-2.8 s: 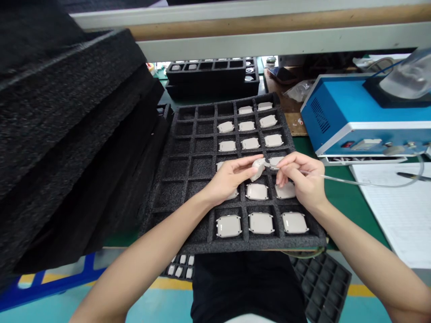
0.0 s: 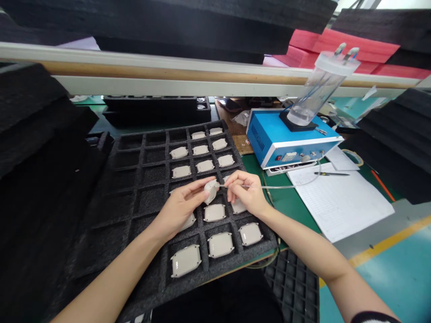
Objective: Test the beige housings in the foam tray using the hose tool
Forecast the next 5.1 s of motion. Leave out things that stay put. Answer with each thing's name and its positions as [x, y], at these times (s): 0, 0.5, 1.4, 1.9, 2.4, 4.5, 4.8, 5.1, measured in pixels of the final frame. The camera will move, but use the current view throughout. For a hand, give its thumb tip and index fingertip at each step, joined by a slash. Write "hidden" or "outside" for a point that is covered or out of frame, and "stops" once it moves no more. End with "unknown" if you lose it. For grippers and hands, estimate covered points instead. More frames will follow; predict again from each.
clear hose with metal nozzle: [227, 186] [227, 186] [234, 180] [230, 184] [226, 188] [223, 190] stops
beige watch housing: [211, 190] [212, 191] [174, 167] [180, 136] [177, 140] stops
beige watch housing: hidden hidden hidden hidden hidden hidden [180, 210] [194, 188]
left hand: [212, 191]/[214, 178] [212, 190]/[215, 178] [173, 161]/[184, 159] [185, 125]/[181, 124] outside/[211, 293] unknown
right hand: [230, 187]/[227, 188] [230, 188]/[227, 188] [236, 180]/[234, 181] [232, 187]/[228, 188] [229, 187]/[227, 188] [224, 193]/[223, 193] stops

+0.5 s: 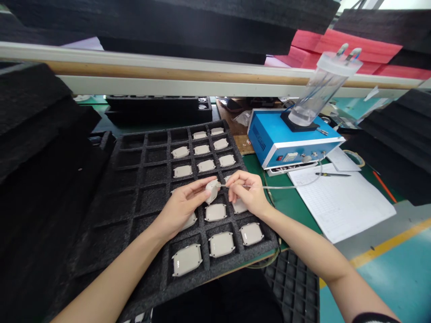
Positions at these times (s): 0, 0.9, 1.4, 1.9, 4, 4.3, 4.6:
clear hose with metal nozzle: [228, 186] [235, 180] [231, 184] [228, 187] [224, 189] stops
beige watch housing: [213, 190] [175, 167] [182, 136] [179, 139] stops
beige watch housing: hidden hidden hidden hidden hidden [182, 209] [195, 188]
left hand: [213, 190]/[217, 178] [175, 160]/[186, 159] [186, 125]/[183, 124] outside/[213, 291] unknown
right hand: [232, 187]/[229, 188] [237, 180]/[235, 181] [233, 187]/[230, 187] [231, 187]/[228, 188] [226, 192]/[224, 192] stops

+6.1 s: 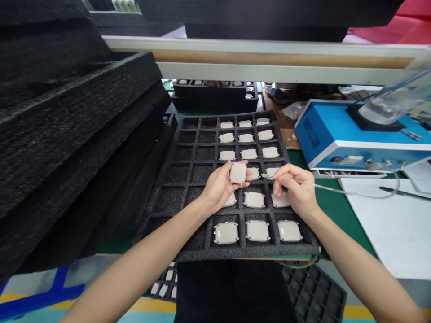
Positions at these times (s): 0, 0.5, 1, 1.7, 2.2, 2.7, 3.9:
beige watch housing: [238, 173] [249, 166] [256, 173] [256, 173] [258, 172] stops
left hand: [233, 161]/[247, 163] [250, 169]/[250, 156] [256, 175]/[257, 162] stops

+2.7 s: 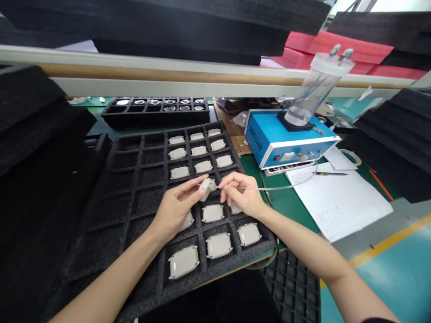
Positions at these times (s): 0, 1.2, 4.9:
beige watch housing: [207, 188] [207, 188] [139, 285]

